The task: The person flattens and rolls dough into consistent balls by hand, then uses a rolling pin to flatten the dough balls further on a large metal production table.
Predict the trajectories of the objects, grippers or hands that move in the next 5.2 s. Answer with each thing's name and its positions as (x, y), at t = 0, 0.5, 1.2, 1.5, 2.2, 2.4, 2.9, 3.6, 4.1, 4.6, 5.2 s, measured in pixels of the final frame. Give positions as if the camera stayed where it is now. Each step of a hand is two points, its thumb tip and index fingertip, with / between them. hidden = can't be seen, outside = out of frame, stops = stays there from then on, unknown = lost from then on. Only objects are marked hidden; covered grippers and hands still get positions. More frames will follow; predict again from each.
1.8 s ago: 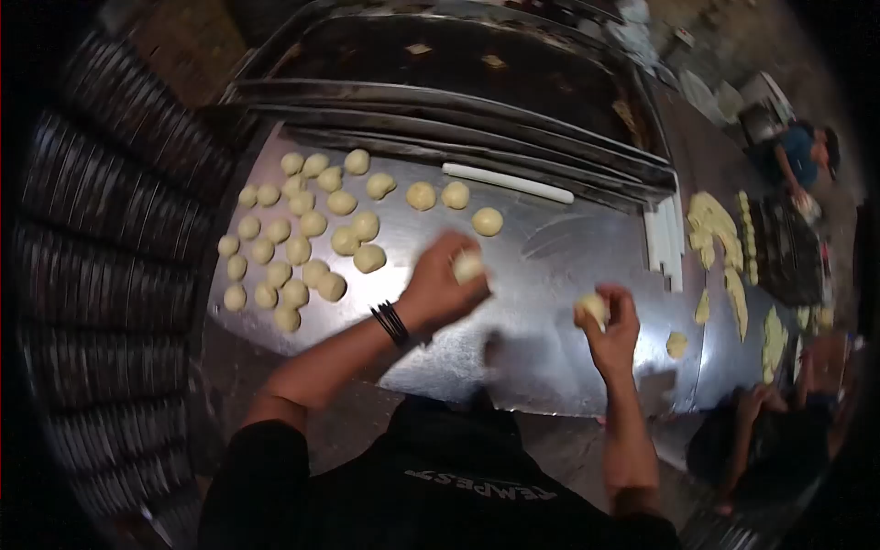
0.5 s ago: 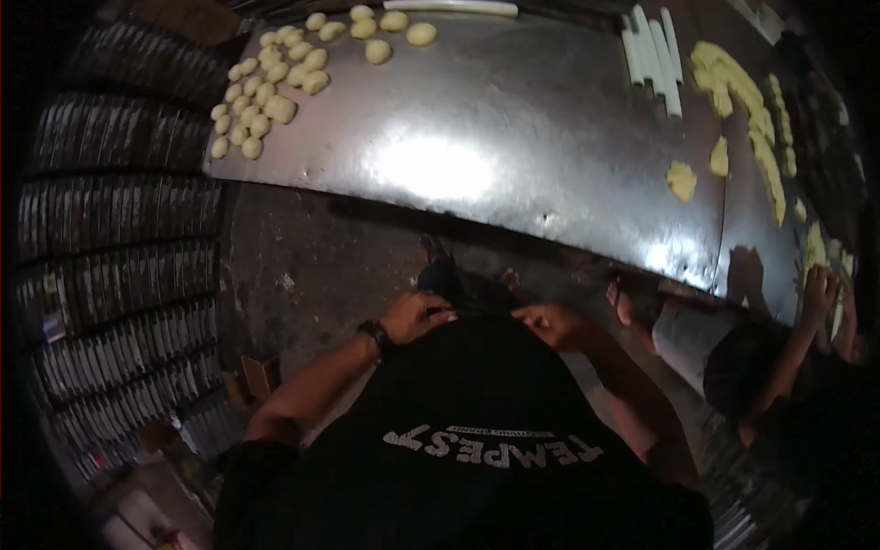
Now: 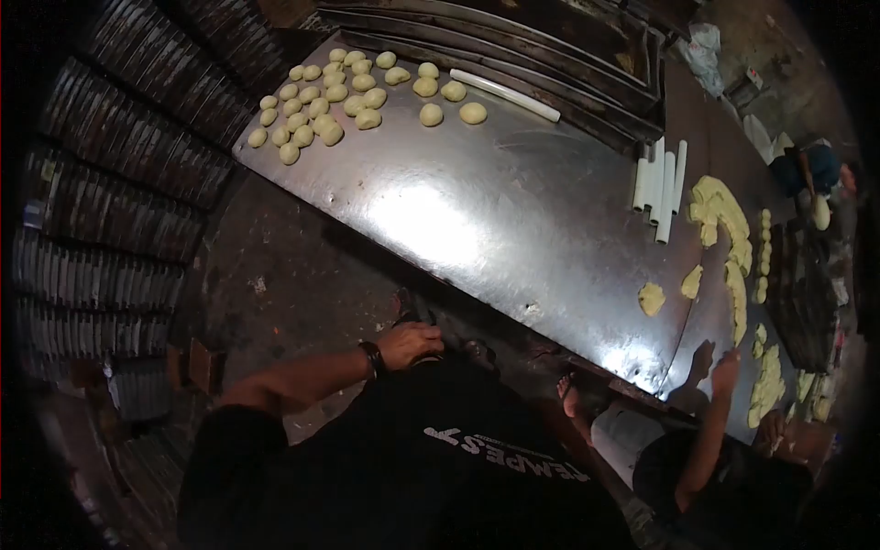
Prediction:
small yellow dough lump: (652, 298) (652, 298) (652, 298) (652, 298) (652, 298) (652, 298) (656, 306) (478, 247) (462, 225) (429, 222) (264, 155)
small yellow dough lump: (692, 282) (692, 282) (692, 282) (692, 282) (692, 282) (696, 275) (701, 303) (582, 294) (586, 290) (569, 255) hidden
left hand: (429, 357)/(439, 351) (415, 355)/(433, 345) (380, 337)/(386, 331) (414, 306)/(419, 308) (418, 289)/(420, 297) (458, 290)/(456, 290) (647, 315)/(663, 302) (483, 258)/(492, 247) (478, 232)/(479, 224) (430, 223)/(434, 217) (264, 148)/(250, 150)
right hand: (521, 411)/(517, 405) (526, 415)/(524, 406) (507, 402)/(510, 384) (463, 338)/(462, 336) (668, 273)/(670, 268) (692, 270)/(704, 272) (710, 299)/(711, 298) (561, 285)/(568, 275) (575, 279)/(577, 280) (556, 247)/(571, 242) (456, 137)/(463, 131)

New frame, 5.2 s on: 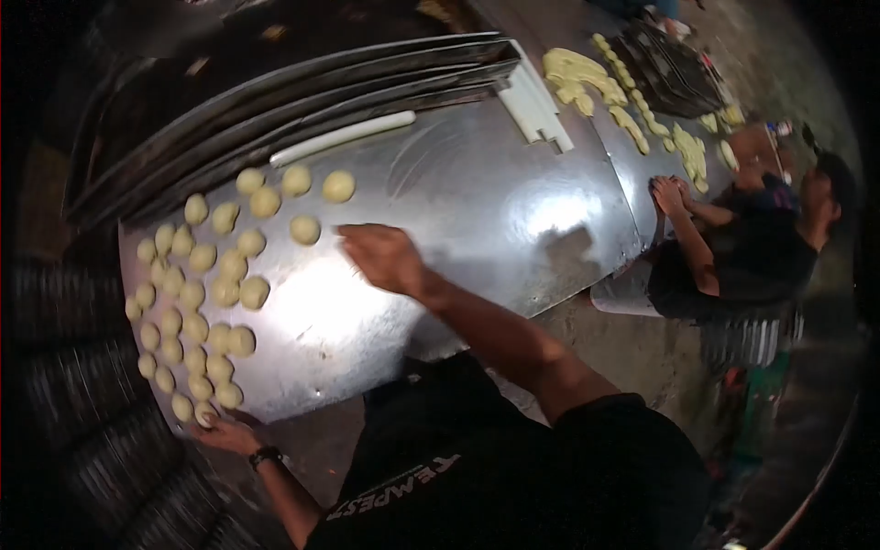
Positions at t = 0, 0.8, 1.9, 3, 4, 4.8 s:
pale yellow dough ball: hidden hidden (558, 248) (480, 282) (364, 154) (362, 156)
pale yellow dough ball: hidden (572, 105) (579, 227) (557, 234) (425, 158) (425, 158)
left hand: (203, 414)/(191, 425) (518, 236)/(498, 209) (561, 231)/(555, 245) (505, 278)/(497, 275) (381, 164)/(355, 136) (531, 239)/(505, 210)
right hand: (366, 236)/(364, 222) (575, 86)/(582, 92) (600, 227)/(593, 221) (550, 241)/(552, 235) (482, 172)/(489, 155) (561, 78)/(568, 78)

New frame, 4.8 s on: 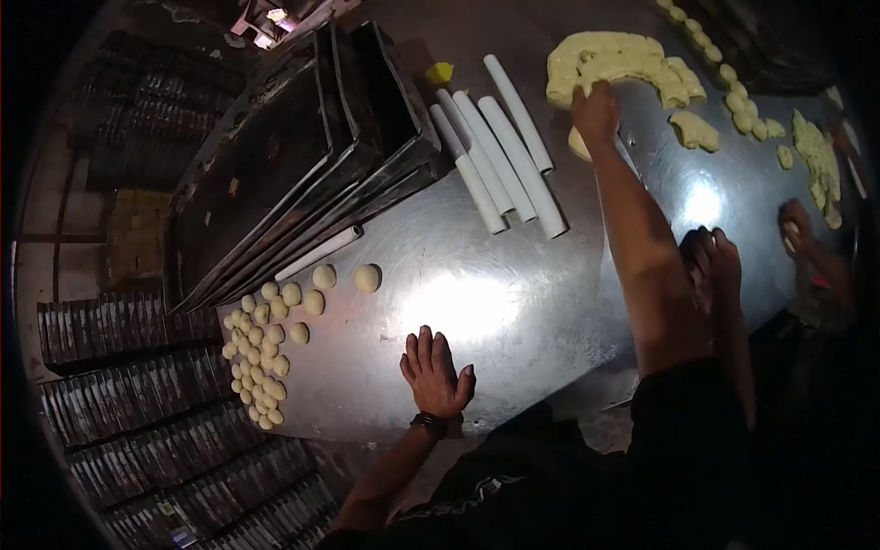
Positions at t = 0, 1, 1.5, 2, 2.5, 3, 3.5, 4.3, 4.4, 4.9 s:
pale yellow dough piece: (278, 308) (278, 308) (278, 308) (278, 308) (278, 308) (278, 308) (278, 308) (302, 384) (331, 407) (402, 389)
small yellow dough lump: hidden (341, 388) (350, 368) (382, 382) (213, 416) (244, 414) hidden hidden hidden hidden
small yellow dough lump: (579, 142) (492, 345) (486, 300) (462, 339) (246, 436) hidden hidden hidden hidden hidden
left hand: (468, 368)/(436, 336) (360, 384)/(353, 385) (357, 361)/(353, 364) (394, 387)/(384, 379) (212, 412)/(209, 414) (241, 405)/(231, 403) (334, 405)/(318, 394) (287, 400)/(289, 387) (315, 415)/(312, 401) (362, 416)/(358, 415)
right hand: (575, 88)/(592, 82) (485, 335)/(499, 326) (472, 303)/(479, 301) (451, 337)/(453, 326) (247, 442)/(232, 427) (416, 333)/(418, 328) (273, 315)/(278, 304) (285, 401)/(281, 388) (316, 416)/(320, 407) (345, 386)/(336, 367)

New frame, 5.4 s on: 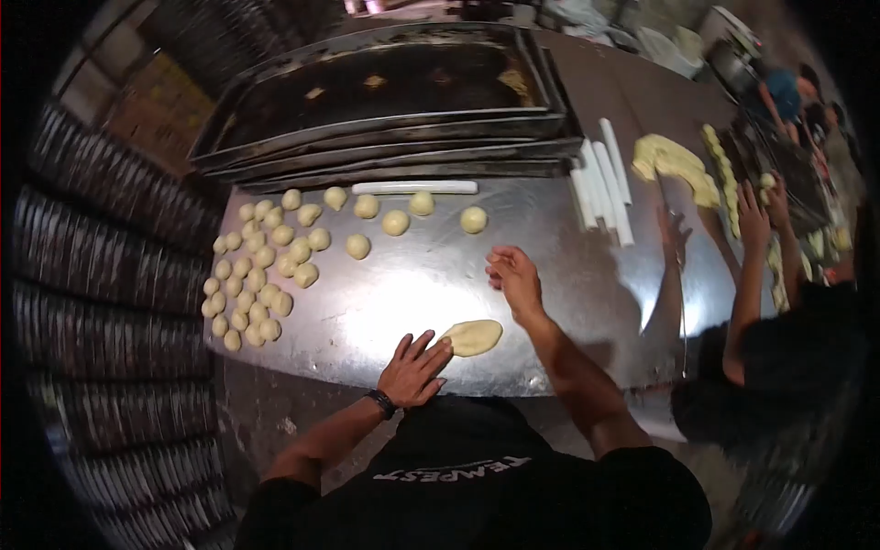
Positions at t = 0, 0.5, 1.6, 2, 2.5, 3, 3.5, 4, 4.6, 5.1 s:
white rolling pin: (414, 187) (423, 180) (485, 364) (427, 292) (493, 378) (442, 314) (425, 257) (412, 263) stops
pale yellow dough piece: (472, 337) (467, 338) (464, 339) (464, 339) (464, 339) (464, 339) (464, 339) (454, 348) (305, 51) (346, 114)
left hand: (440, 381)/(450, 349) (448, 383)/(449, 343) (436, 395)/(436, 368) (391, 287)/(371, 265) (453, 406)/(455, 379) (404, 311)/(385, 290) (388, 290)/(387, 264) (408, 338)/(424, 327) (295, 45)/(296, 39) (331, 89)/(329, 86)
right hand: (494, 253)/(492, 250) (459, 187)/(445, 171) (528, 363)/(525, 339) (425, 240)/(426, 211) (536, 360)/(530, 346) (455, 269)/(455, 237) (440, 300)/(436, 281) (435, 300)/(442, 280) (313, 44)/(311, 3) (349, 77)/(354, 62)

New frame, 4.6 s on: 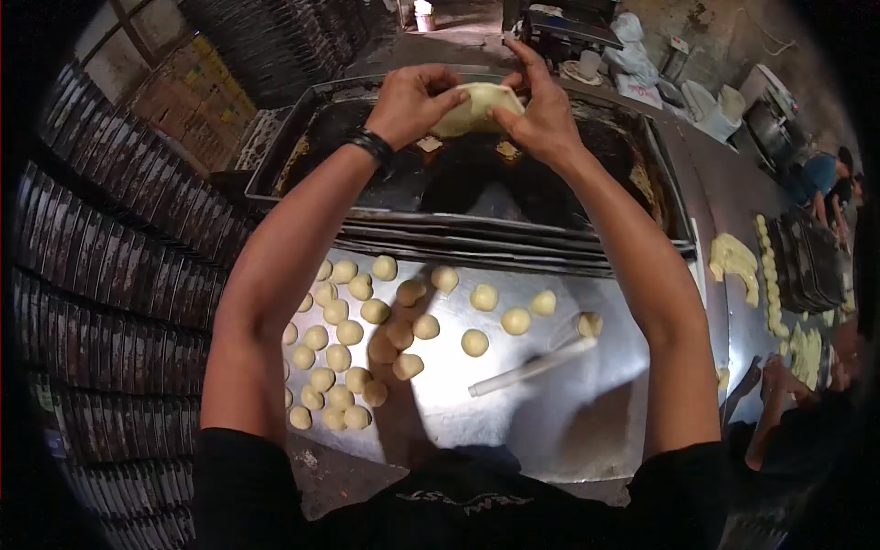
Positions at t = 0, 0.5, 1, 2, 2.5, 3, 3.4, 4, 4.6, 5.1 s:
white rolling pin: (533, 367) (533, 367) (533, 367) (542, 372) (582, 437) (556, 380) (579, 439) (557, 406) (577, 433) (518, 387)
pale yellow dough piece: (474, 109) (471, 183) stops
pale yellow dough piece: (484, 297) (484, 297) (479, 305) (577, 422) stops
left hand: (461, 94)/(456, 83) (450, 142)/(445, 136) (451, 310)/(448, 302) (511, 405)/(506, 386) (566, 475)/(555, 448) (539, 398)/(525, 368) (559, 467)/(552, 445) (531, 413)/(513, 390) (556, 454)/(540, 435) (509, 450)/(498, 437)
right hand: (495, 107)/(507, 45) (501, 150)/(509, 131) (473, 305)/(478, 295) (629, 373)/(625, 358) (623, 429)/(621, 414) (565, 330)/(574, 301) (613, 416)/(611, 398) (572, 368)/(578, 340) (606, 405)/(605, 382) (586, 377)/(580, 361)

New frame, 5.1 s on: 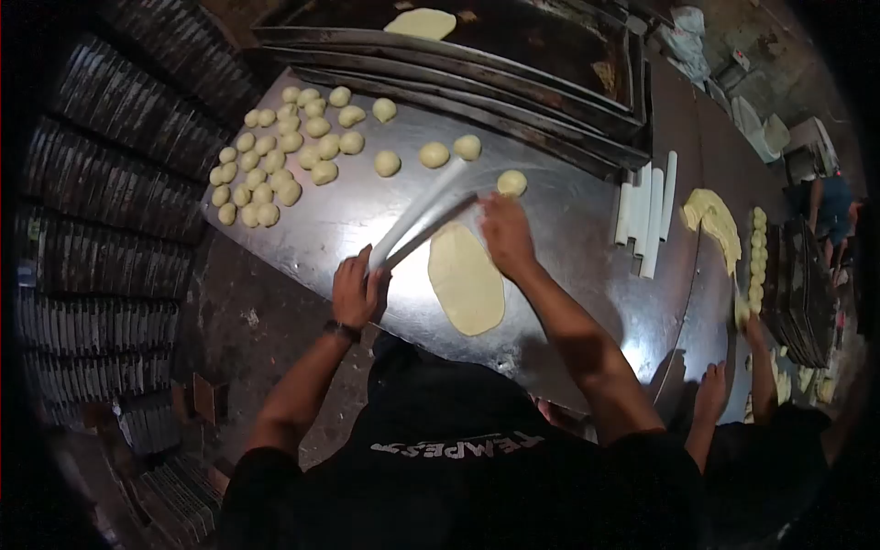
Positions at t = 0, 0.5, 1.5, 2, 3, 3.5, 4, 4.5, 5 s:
white rolling pin: (414, 216) (407, 207) (407, 207) (407, 207) (413, 195) (457, 249) (444, 277) (435, 228) (465, 327)
pale yellow dough piece: (466, 279) (472, 280) (350, 23) (342, 20) (358, 19) (358, 19) (358, 19) (358, 19) hidden
pale yellow dough piece: (388, 162) (388, 162) (388, 162) (388, 162) (444, 270) stops
left hand: (379, 273)/(370, 251) (457, 281)/(460, 264) outside outside (386, 222)/(380, 195) (412, 268)/(414, 243) (414, 279)/(406, 245) (401, 255)/(403, 237) (411, 333)/(424, 318)
right hand: (485, 223)/(483, 204) (478, 214)/(480, 237) (359, 3)/outside (375, 118)/(385, 124) (397, 235)/(412, 210) (502, 230)/(516, 212) (477, 265)/(485, 237) (450, 168)/(460, 138) (514, 339)/(506, 317)

